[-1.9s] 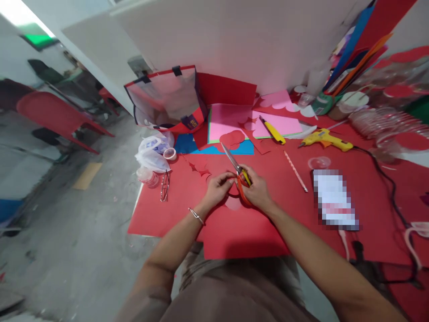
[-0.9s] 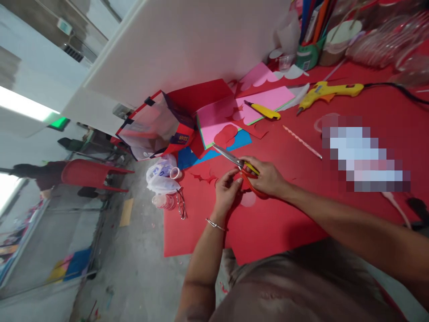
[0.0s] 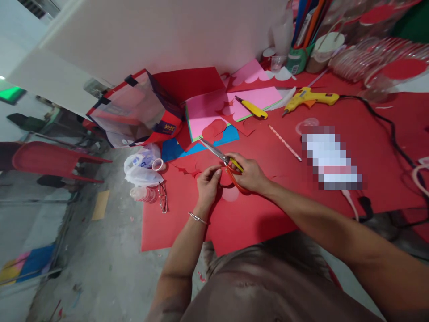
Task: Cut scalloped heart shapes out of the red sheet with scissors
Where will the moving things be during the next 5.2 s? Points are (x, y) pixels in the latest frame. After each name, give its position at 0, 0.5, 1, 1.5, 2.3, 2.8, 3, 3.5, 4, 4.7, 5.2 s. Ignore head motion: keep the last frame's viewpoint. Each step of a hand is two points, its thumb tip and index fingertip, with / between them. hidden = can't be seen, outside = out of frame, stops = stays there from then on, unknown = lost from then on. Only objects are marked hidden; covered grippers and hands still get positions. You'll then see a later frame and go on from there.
left hand: (221, 169)/(220, 167) (226, 171)/(224, 165) (223, 169)/(221, 167) (227, 171)/(224, 167) (227, 172)/(225, 168) (224, 170)/(223, 168) (225, 171)/(224, 168) (227, 173)/(225, 168) (230, 175)/(228, 168) (227, 172)/(225, 169) (227, 173)/(226, 169)

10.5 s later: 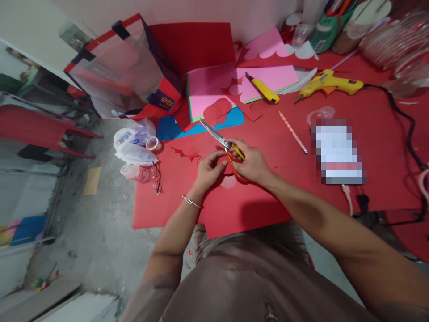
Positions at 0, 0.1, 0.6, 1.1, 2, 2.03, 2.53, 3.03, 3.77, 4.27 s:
scissors with orange and yellow handles: (229, 145) (229, 145) (229, 144) (232, 141) (233, 139) (234, 140) (240, 131) (243, 131) (246, 129) (271, 144)
small red scalloped heart cutout: (228, 165) (228, 165) (225, 163) (225, 163) (223, 158) (223, 158) (208, 125) (213, 118) stops
left hand: (230, 161)/(228, 154) (231, 161)/(228, 154) (226, 155)/(218, 154) (225, 154)/(218, 153) (224, 153)/(217, 147) (224, 152)/(217, 147) (208, 131)/(204, 125) (198, 148)/(200, 148) (242, 193)/(236, 176) (245, 187)/(236, 169)
right hand: (229, 158)/(225, 143) (230, 158)/(225, 143) (229, 157)/(226, 141) (229, 156)/(228, 139) (231, 154)/(230, 136) (231, 153)/(231, 135) (236, 145)/(238, 128) (233, 144)/(238, 129) (236, 141)/(244, 122) (261, 159)/(268, 139)

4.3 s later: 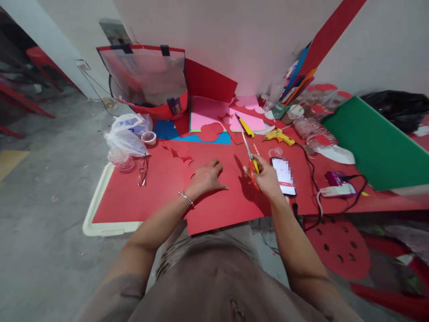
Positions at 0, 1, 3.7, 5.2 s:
scissors with orange and yellow handles: (251, 158) (269, 166) (224, 184) (249, 179)
large red sheet with cut-out holes: (223, 186) (220, 174) (194, 144) hidden
left hand: (227, 189)/(222, 174) (215, 159)/(204, 161) (204, 151)/(213, 158) unknown
right hand: (244, 167)/(249, 155) (259, 173)/(264, 165) (222, 191)/(216, 178) (242, 181)/(239, 175)

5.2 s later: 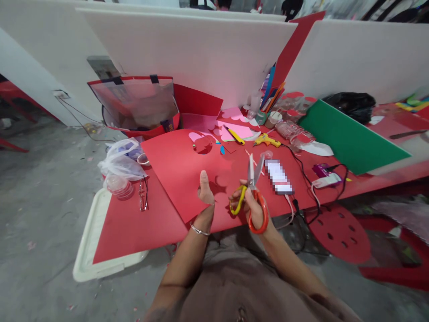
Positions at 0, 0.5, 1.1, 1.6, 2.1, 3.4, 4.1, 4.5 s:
scissors with orange and yellow handles: (252, 185) (252, 165) (241, 190) (230, 193) (229, 194) stops
large red sheet with cut-out holes: hidden (196, 166) (188, 166) (187, 161) stops
right hand: (247, 189)/(241, 183) (233, 173)/(240, 160) (247, 194)/(231, 189) (233, 206)/(224, 204) (231, 203)/(221, 204) (229, 202)/(218, 201) stops

